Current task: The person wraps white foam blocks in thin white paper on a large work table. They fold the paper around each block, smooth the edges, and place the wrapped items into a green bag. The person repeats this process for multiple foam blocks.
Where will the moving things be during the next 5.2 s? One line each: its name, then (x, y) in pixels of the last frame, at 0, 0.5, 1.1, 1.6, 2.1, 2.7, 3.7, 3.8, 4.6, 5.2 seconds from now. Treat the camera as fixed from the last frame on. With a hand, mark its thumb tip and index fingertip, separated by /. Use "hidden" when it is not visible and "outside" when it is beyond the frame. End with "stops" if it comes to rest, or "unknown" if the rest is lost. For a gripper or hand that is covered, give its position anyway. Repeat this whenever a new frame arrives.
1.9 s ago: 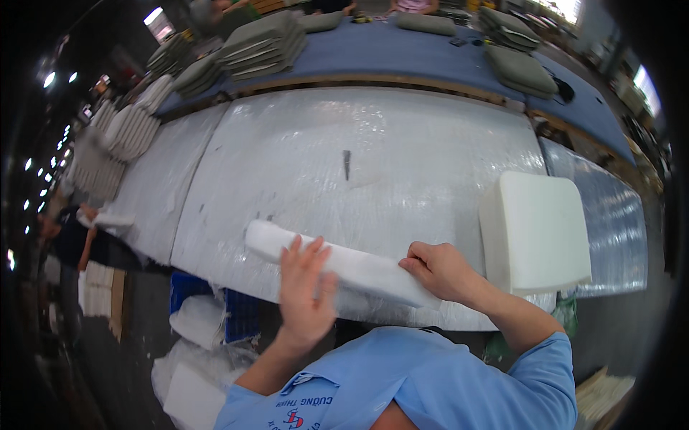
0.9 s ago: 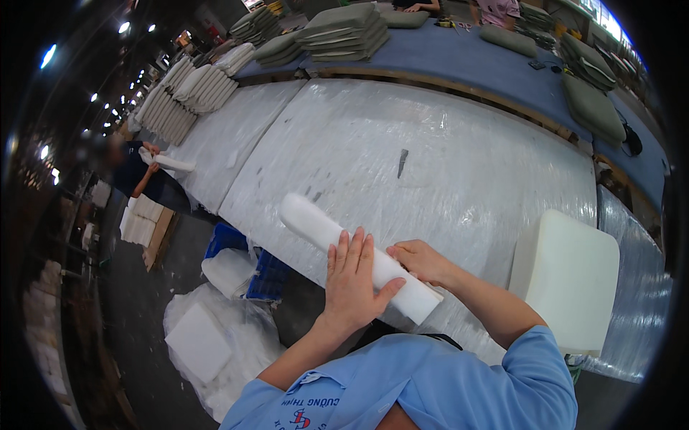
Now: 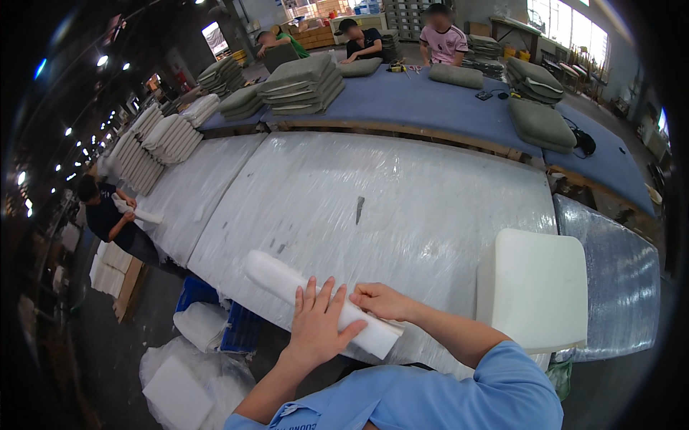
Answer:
white foam block with thin white wrapping: (323, 304) (322, 304) (323, 305) (324, 301) (324, 302) (321, 302) (320, 309) (318, 308) (309, 298) (305, 309)
left hand: (364, 324)/(340, 288) (362, 325)/(329, 281) (368, 323)/(353, 285) (337, 301)/(336, 272) (355, 318)/(342, 288) (372, 326)/(355, 292) (286, 273)/(289, 270) (287, 273)/(289, 270) (284, 288)/(265, 256) (282, 290)/(262, 258)
right hand: (349, 295)/(355, 307) (345, 292)/(349, 301) (358, 299)/(354, 302) (369, 299)/(374, 308) (365, 292)/(370, 304) (372, 304)/(376, 310) (289, 282)/(301, 276) (287, 282)/(299, 279) (287, 269)/(303, 280) (267, 266)/(278, 279)

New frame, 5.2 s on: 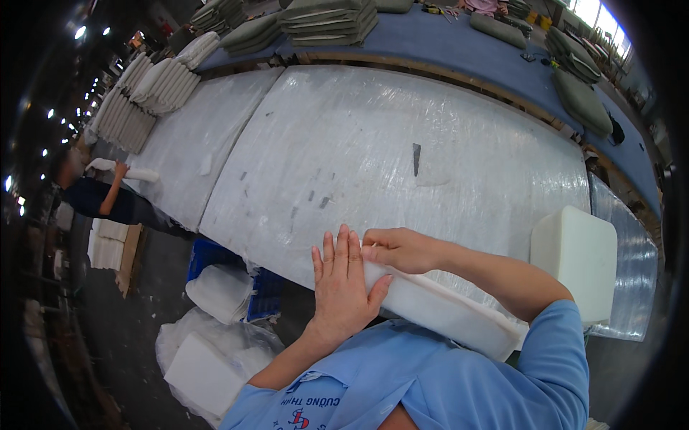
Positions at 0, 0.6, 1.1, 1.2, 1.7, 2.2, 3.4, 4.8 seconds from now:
white foam block with thin white wrapping: (422, 302) (434, 308) (431, 309) (433, 307) (437, 296) (462, 293) (428, 292) (393, 297)
left hand: (384, 278)/(350, 235) (386, 280)/(368, 238) (413, 281)/(409, 250) (413, 277)/(410, 248) (422, 264)/(416, 250) (450, 252)/(446, 235) (457, 241)/(435, 244) (384, 305)/(400, 302)
right hand: (362, 248)/(372, 261) (395, 267)/(395, 269) (416, 279)/(419, 278) (424, 280)/(425, 279) (544, 271)/(540, 272) (429, 415)/(430, 412) (574, 334)/(562, 334) (450, 296)/(456, 259)

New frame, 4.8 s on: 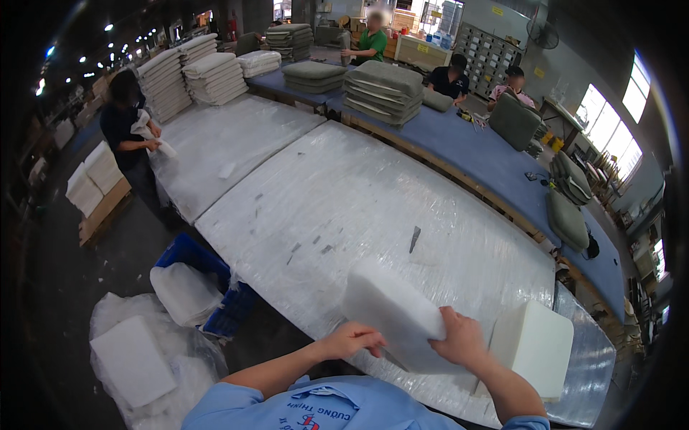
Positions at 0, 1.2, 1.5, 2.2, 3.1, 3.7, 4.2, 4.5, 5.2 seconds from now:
white foam block with thin white wrapping: (404, 320) (418, 335) (410, 336) (403, 322) stops
off-white fabric cushion cover: (186, 292) (186, 292) (186, 292) (186, 292) (178, 295) (181, 297) (151, 294) (150, 344) (181, 355)
left hand: (378, 338)/(388, 341) (368, 329)/(355, 321) (345, 351)/(323, 338) (222, 426)/(227, 428) outside (201, 425)/outside (190, 414)/(191, 414) (172, 389)/(143, 369) (188, 379)/(186, 371)
right hand: (433, 342)/(443, 313) (463, 353)/(454, 354) (458, 346)/(471, 344) (312, 315)/(312, 315) (199, 314)/(200, 310) (201, 308)/(203, 308) (152, 276)/(151, 279) (142, 311)/(141, 315) (158, 338)/(150, 342)

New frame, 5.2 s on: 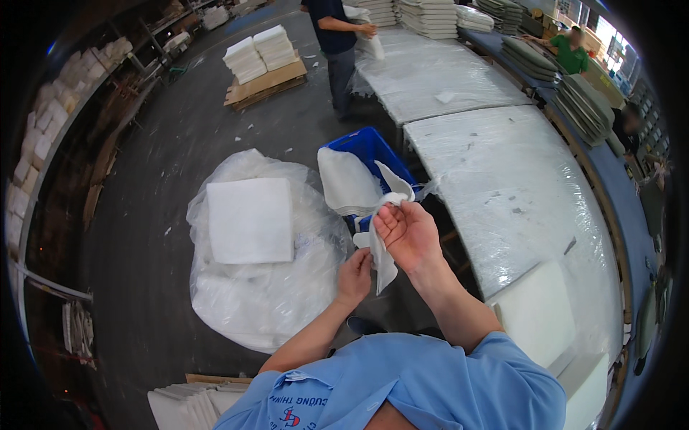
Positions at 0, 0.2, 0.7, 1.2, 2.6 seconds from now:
off-white fabric cushion cover: (385, 231) (409, 229) (419, 330) (436, 322) (430, 336)
left hand: (371, 259)/(371, 250) (406, 257)/(411, 257) (436, 325)/(445, 302) (430, 334)/(421, 305) (400, 336)/(398, 337)
right hand: (402, 201)/(392, 200) (419, 221)/(411, 222) (455, 274)/(428, 282) (444, 362)/(445, 340) (465, 317)/(463, 322)

